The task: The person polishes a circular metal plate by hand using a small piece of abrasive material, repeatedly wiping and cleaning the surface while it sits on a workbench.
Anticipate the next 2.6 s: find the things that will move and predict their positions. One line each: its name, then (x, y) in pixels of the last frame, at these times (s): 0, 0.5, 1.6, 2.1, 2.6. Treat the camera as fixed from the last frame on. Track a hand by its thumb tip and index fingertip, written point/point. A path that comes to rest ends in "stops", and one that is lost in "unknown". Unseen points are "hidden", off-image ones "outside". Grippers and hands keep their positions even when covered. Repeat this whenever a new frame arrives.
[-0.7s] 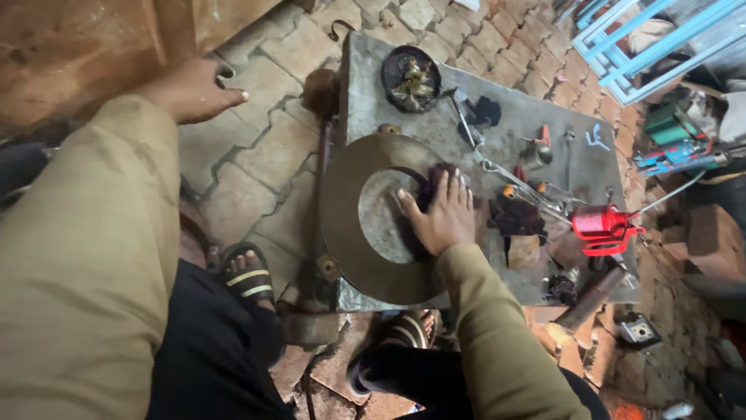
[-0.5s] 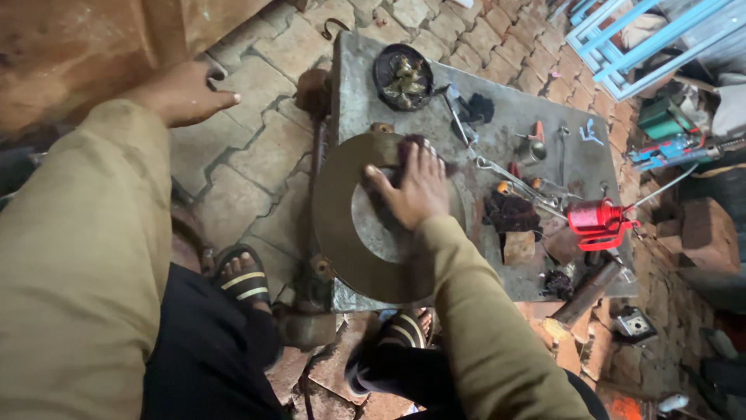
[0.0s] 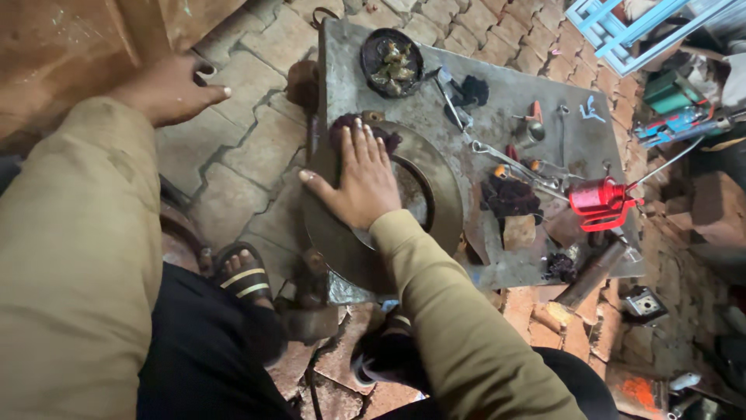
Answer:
dark purple abrasive pad: (359, 133) (329, 166) (342, 236) (308, 176) (326, 173)
left hand: (228, 94)/(212, 72) (232, 97)/(212, 79) (228, 94)/(208, 68) (227, 96)/(205, 74) (225, 113)/(205, 86)
right hand: (304, 177)/(351, 125) (280, 225)/(315, 159) (296, 310)/(322, 239) (290, 224)/(311, 163) (282, 230)/(320, 164)

